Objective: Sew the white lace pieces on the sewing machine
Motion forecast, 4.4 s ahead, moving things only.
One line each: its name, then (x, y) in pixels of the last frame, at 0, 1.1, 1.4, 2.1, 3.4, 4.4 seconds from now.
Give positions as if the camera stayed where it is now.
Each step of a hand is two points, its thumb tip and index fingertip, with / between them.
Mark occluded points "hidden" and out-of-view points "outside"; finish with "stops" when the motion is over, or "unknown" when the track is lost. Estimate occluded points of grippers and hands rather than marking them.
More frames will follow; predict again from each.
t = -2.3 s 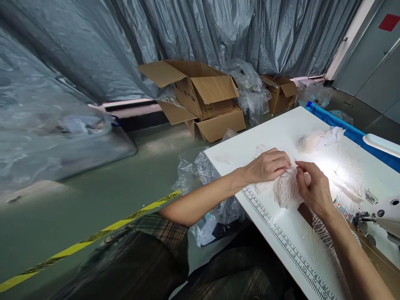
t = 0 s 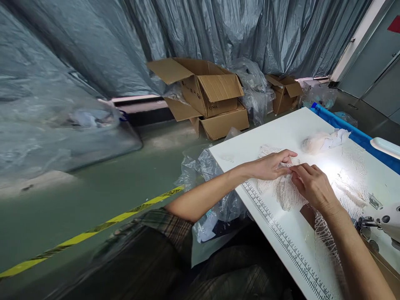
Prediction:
white lace piece: (289, 187) (309, 191) (320, 191) stops
white lace piece: (352, 180) (352, 180) (356, 195) hidden (337, 172) hidden
left hand: (293, 172)/(298, 159) (307, 169)/(313, 164) (343, 192)/(347, 193) unknown
right hand: (295, 171)/(289, 173) (318, 277)/(309, 281) (364, 293)/(352, 296) (362, 275)/(351, 264) (353, 179)/(350, 186) (364, 281)/(349, 259)

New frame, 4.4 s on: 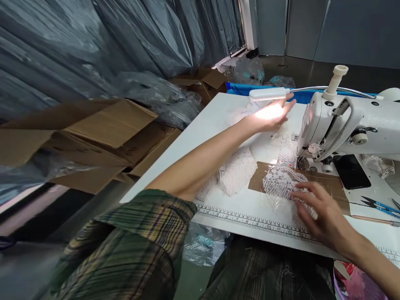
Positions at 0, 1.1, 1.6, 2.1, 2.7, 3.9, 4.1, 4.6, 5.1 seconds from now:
white lace piece: (284, 188) (298, 185) (282, 189) (279, 187) (281, 183) (279, 186) stops
left hand: (284, 120)/(294, 110) (285, 199)/(289, 180) (285, 173)/(287, 169) (276, 181)/(276, 168) (282, 179)/(279, 163) (280, 182)/(276, 155) (277, 179)/(278, 161) stops
right hand: (300, 204)/(289, 196) (312, 170)/(320, 174) (293, 173)/(288, 166) (299, 183)/(288, 172) (303, 184)/(292, 177) (301, 183)/(288, 174) (301, 185)/(288, 177) (303, 184)/(292, 174) (304, 188)/(292, 179)

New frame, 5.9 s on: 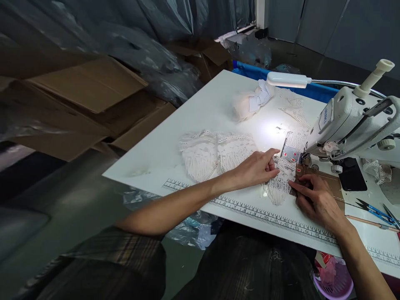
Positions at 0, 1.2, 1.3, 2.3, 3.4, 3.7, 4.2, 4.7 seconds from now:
white lace piece: (281, 179) (281, 188) (282, 189) (289, 177) (291, 175) (293, 174) (293, 169) (295, 165)
left hand: (277, 170)/(281, 152) (286, 182)/(291, 176) (288, 182)/(290, 175) (294, 177)/(299, 166) (294, 173)/(298, 165) (297, 170)/(299, 161) (293, 162)/(295, 165) (291, 174)/(288, 176)
right hand: (300, 193)/(287, 183) (298, 193)/(288, 182) (299, 192)/(287, 180) (301, 183)/(293, 173) (302, 181)/(294, 171) (302, 177)/(296, 166) (310, 177)/(306, 162) (302, 188)/(291, 184)

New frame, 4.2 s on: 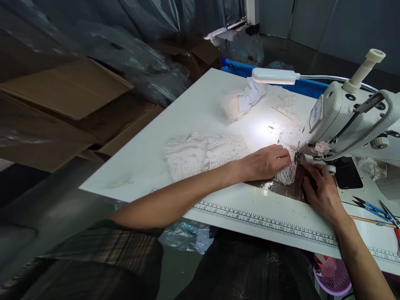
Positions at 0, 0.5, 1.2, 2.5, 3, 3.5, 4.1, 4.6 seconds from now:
white lace piece: (288, 170) (289, 166) (291, 164) (288, 162) (289, 161) (289, 157) (288, 152) (287, 148)
left hand: (287, 163)/(289, 165) (285, 175)/(282, 177) (292, 174)/(290, 174) (289, 179)/(285, 181) (289, 181)/(282, 182) (287, 187)/(283, 183) (285, 184)/(287, 176) (286, 182)/(288, 171)
right hand: (304, 177)/(300, 161) (297, 189)/(286, 185) (300, 189)/(287, 185) (303, 190)/(291, 186) (302, 180)/(291, 172) (302, 179)/(290, 173) (301, 175)/(293, 164) (301, 179)/(291, 168)

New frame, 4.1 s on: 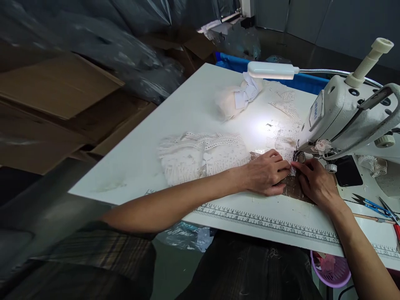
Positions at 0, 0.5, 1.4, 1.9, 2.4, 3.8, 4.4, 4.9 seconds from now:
white lace piece: (287, 151) (287, 146) (286, 141) (285, 138) (285, 135) (288, 138) stops
left hand: (284, 183)/(286, 175) (286, 182)/(287, 169) (288, 182)/(290, 160) (288, 181)/(290, 160) (289, 180)/(287, 154) (234, 163)/(237, 140) (220, 171)/(198, 177) (214, 137)/(215, 131)
right hand: (301, 173)/(292, 163) (301, 177)/(290, 166) (313, 172)/(306, 167) (310, 166)/(303, 164) (303, 174)/(300, 159) stops

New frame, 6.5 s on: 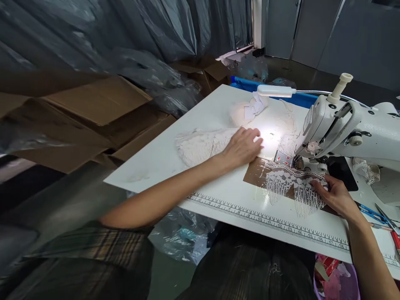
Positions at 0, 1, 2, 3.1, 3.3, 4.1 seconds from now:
white lace piece: (294, 185) (276, 178) stops
left hand: (264, 147)/(262, 145) (274, 175)/(276, 158) (276, 169)/(272, 157) (274, 170)/(272, 157) (273, 170)/(272, 156) (271, 167)/(271, 155)
right hand: (311, 180)/(313, 186) (295, 174)/(294, 169) (295, 177)/(288, 167) (295, 187)/(283, 180) stops

